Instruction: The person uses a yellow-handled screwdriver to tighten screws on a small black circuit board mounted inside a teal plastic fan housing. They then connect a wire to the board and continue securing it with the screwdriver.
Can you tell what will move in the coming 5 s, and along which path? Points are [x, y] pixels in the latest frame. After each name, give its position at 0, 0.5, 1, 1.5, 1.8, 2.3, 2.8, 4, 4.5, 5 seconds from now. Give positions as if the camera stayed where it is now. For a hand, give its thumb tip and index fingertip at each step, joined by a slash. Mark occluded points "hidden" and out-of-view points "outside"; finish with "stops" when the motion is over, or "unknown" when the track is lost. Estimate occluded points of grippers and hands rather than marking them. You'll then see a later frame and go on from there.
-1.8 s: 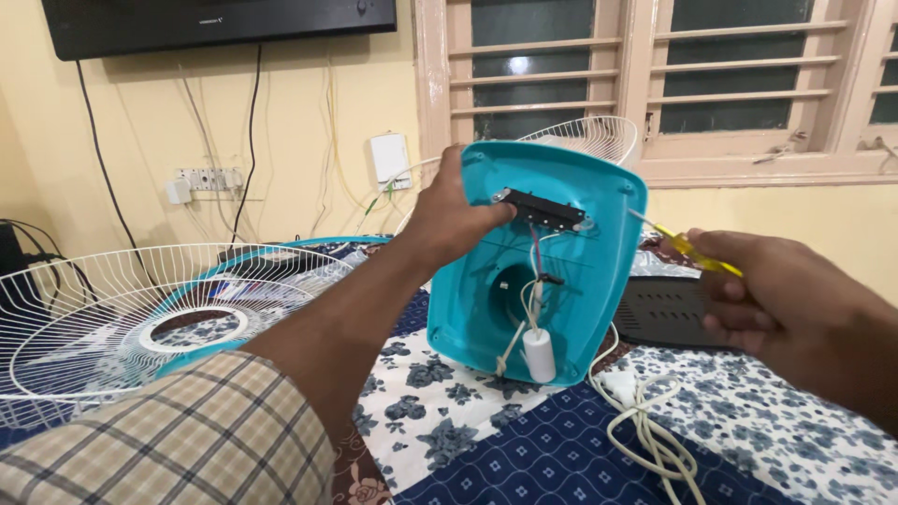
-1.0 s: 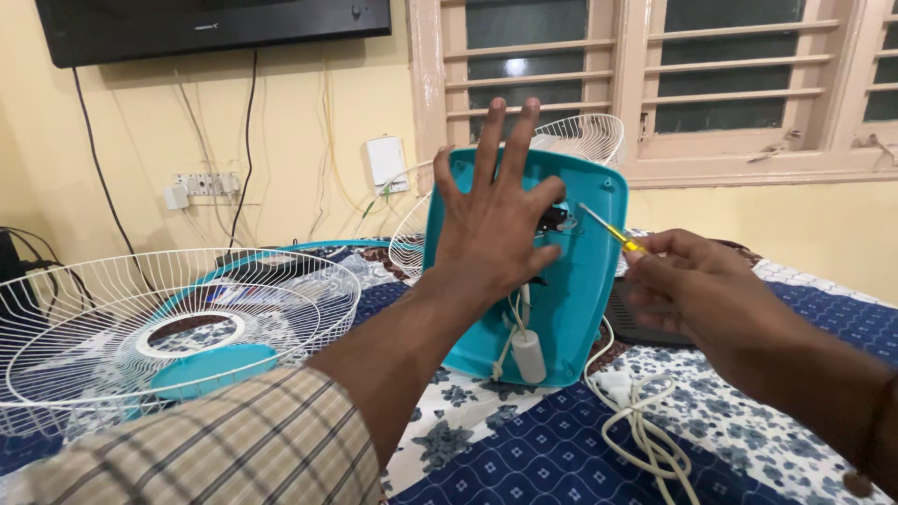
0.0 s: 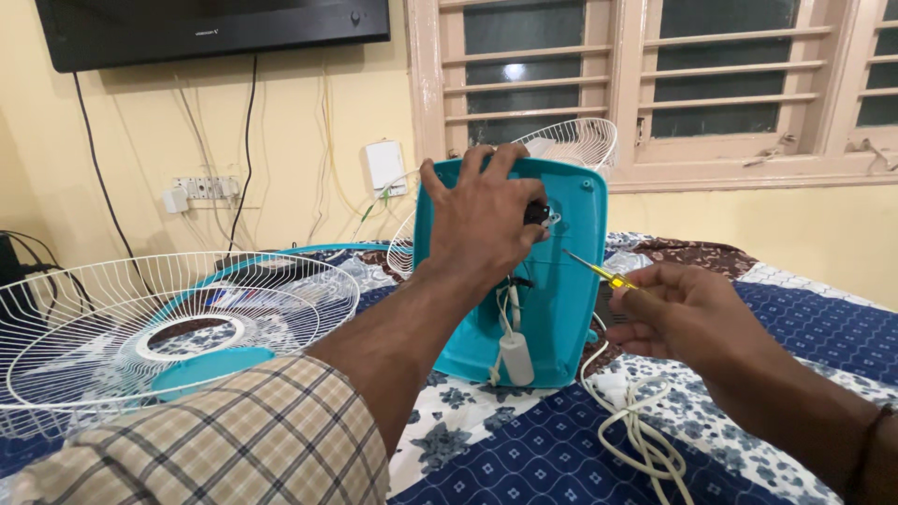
yellow-handled screwdriver: [617, 283] [668, 290] [666, 357] [685, 393] [676, 395] stops
left hand: [539, 243]/[538, 210] [515, 232]/[493, 183] [602, 317]/[610, 289] [660, 324]/[660, 297] [698, 317]/[697, 300] [709, 346]/[722, 322] [746, 358]/[754, 342] [674, 268]/[672, 281] [682, 292]/[671, 304] [689, 259]/[676, 278]
right hand: [613, 290]/[612, 302] [669, 290]/[665, 308] [666, 364]/[675, 379] [674, 373]/[692, 400] [727, 347]/[724, 353] [785, 349]/[785, 345] [807, 356]/[807, 348] [811, 318]/[816, 329] [785, 326]/[780, 332] [751, 281]/[740, 280]

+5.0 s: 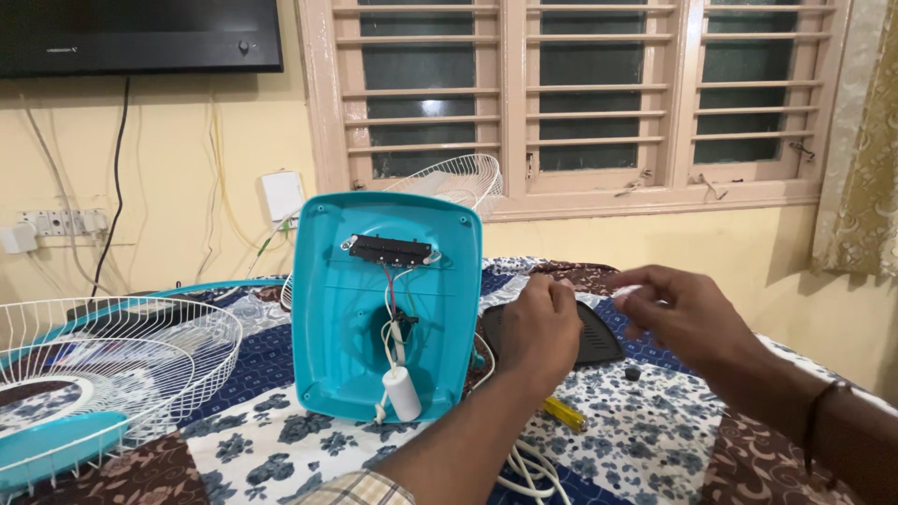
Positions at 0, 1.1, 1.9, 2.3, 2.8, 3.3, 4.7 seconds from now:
teal plastic fan housing: [386, 306] [386, 306] [401, 314] stops
small metal screw: hidden hidden hidden [455, 275] [453, 279] [445, 277] [435, 257]
left hand: [566, 280]/[559, 299] [494, 274]/[498, 274] [374, 237]/[367, 180] [408, 274]/[420, 174] [420, 285]/[414, 200] [421, 287]/[419, 206] [426, 280]/[418, 202]
right hand: [619, 299]/[612, 298] [579, 293]/[571, 296] [489, 293]/[485, 293] [463, 287]/[464, 281] [457, 291]/[458, 284] [456, 283]/[455, 281] [437, 259]/[437, 257]

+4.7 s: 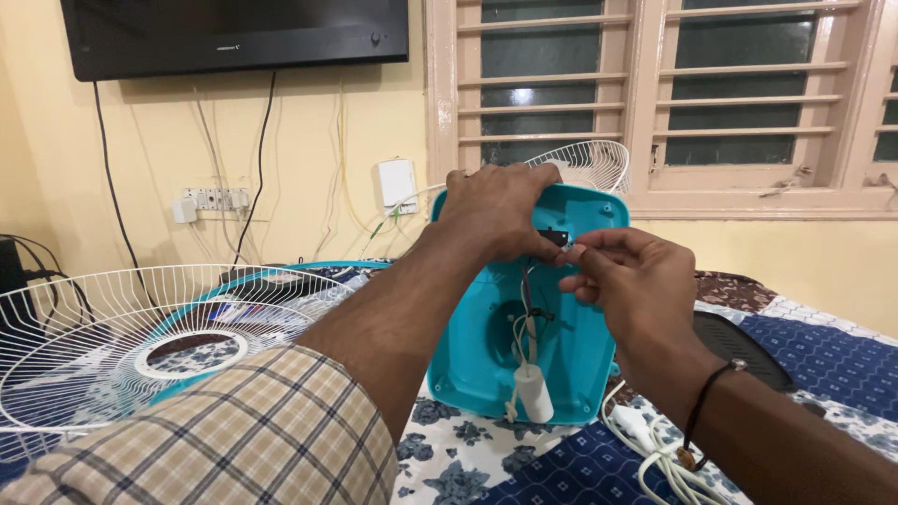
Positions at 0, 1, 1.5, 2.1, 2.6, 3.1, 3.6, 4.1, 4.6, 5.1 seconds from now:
right hand: [574, 247]/[573, 246] [578, 244]/[578, 247] [570, 251]/[582, 250] [569, 244]/[577, 258] [573, 246]/[590, 235] [570, 241]/[588, 252] [566, 243]/[578, 271] [575, 256]/[572, 242] [576, 262]/[586, 249] [589, 269]/[579, 253]

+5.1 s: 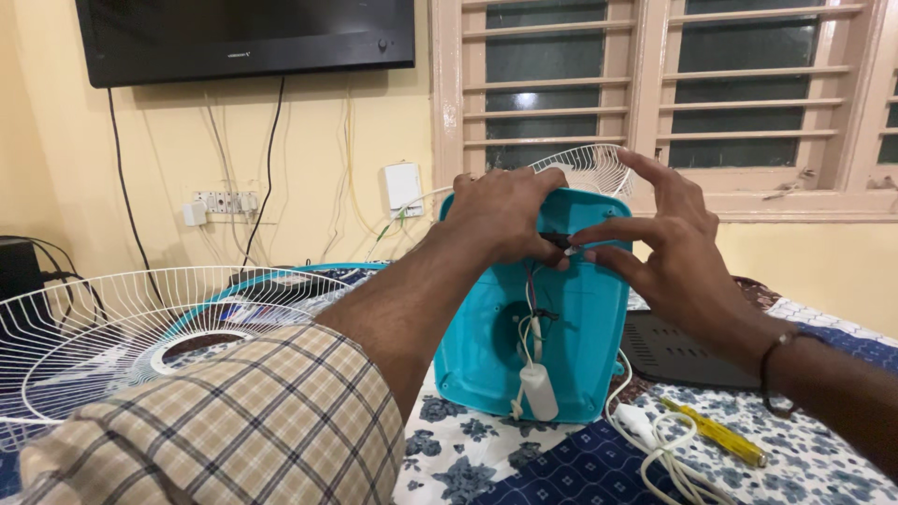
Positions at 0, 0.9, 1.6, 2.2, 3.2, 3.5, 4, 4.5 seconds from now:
yellow-handled screwdriver: [710, 429] [710, 429] [710, 429] [701, 408] [713, 356] [705, 366] [699, 315] [612, 288]
left hand: [562, 277]/[560, 192] [564, 274]/[557, 190] [551, 276]/[545, 187] [566, 267]/[541, 185] [548, 269]/[549, 186] stops
right hand: [592, 269]/[581, 253] [596, 275]/[608, 230] [695, 373]/[705, 376] [672, 418]/[687, 410] [697, 361]/[707, 360] [682, 371]/[698, 366] [682, 316]/[679, 321] [611, 290]/[599, 282]

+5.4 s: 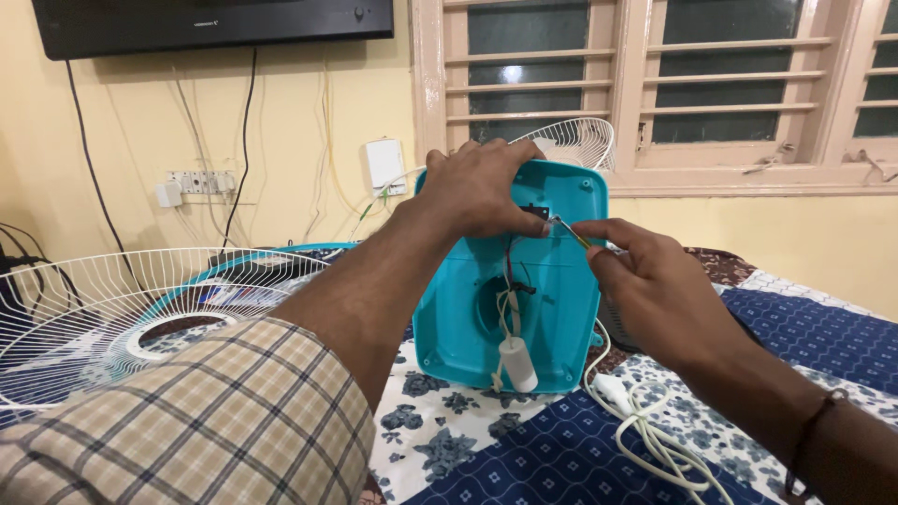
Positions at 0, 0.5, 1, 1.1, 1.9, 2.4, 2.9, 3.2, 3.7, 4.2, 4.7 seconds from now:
yellow-handled screwdriver: [586, 245] [587, 240] [623, 256] [617, 247] [613, 233] [592, 232] [600, 251] [605, 249] [630, 228] [623, 226] [600, 236]
left hand: [542, 242]/[536, 158] [533, 247]/[536, 160] [539, 246]/[538, 157] [536, 245]/[537, 159] [544, 241]/[534, 157] [540, 247]/[533, 159] [542, 246]/[534, 161] [547, 243]/[533, 160] [544, 247]/[533, 160] [540, 254]/[535, 162] [515, 236]/[498, 161]
right hand: [596, 253]/[582, 237] [591, 244]/[581, 234] [606, 274]/[621, 251] [611, 255]/[607, 241] [604, 228]/[628, 237] [592, 220]/[597, 218] [615, 241]/[595, 248] [621, 233]/[607, 250] [618, 238]/[631, 226] [615, 235]/[625, 220] [605, 228]/[620, 256]

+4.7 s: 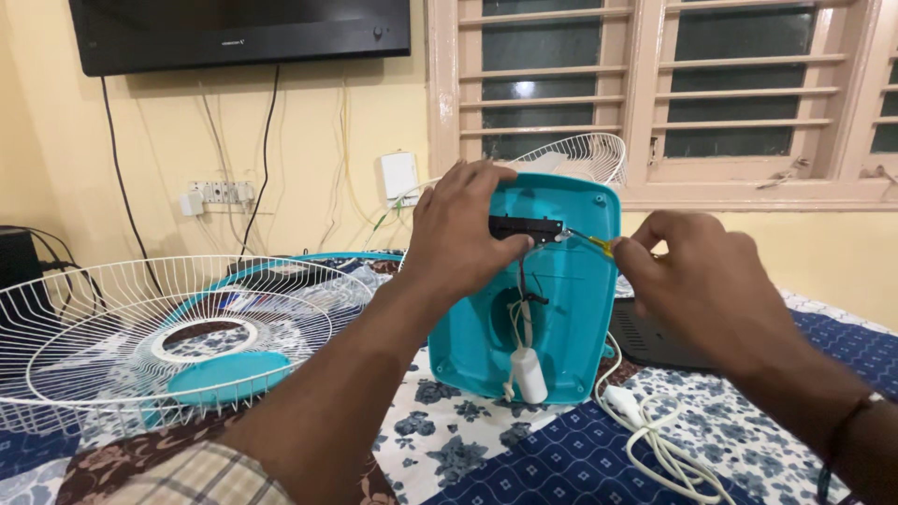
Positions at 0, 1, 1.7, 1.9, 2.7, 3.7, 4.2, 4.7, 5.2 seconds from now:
yellow-handled screwdriver: [610, 248] [639, 234] [630, 233] [629, 234] [626, 231] [658, 252] [634, 234] stops
left hand: [527, 247]/[511, 175] [528, 235]/[508, 160] [542, 239]/[510, 169] [543, 240]/[510, 171] [544, 241]/[512, 170] [542, 248]/[511, 170] [546, 241]/[512, 166] [546, 242]/[509, 167] [541, 248]/[509, 168]
right hand: [615, 241]/[629, 268] [645, 257]/[649, 227] [637, 251]/[637, 228] [636, 251]/[636, 231] [630, 242]/[629, 226] [675, 298]/[653, 244] [626, 247]/[634, 230] [634, 254]/[637, 240] [637, 250]/[639, 230]

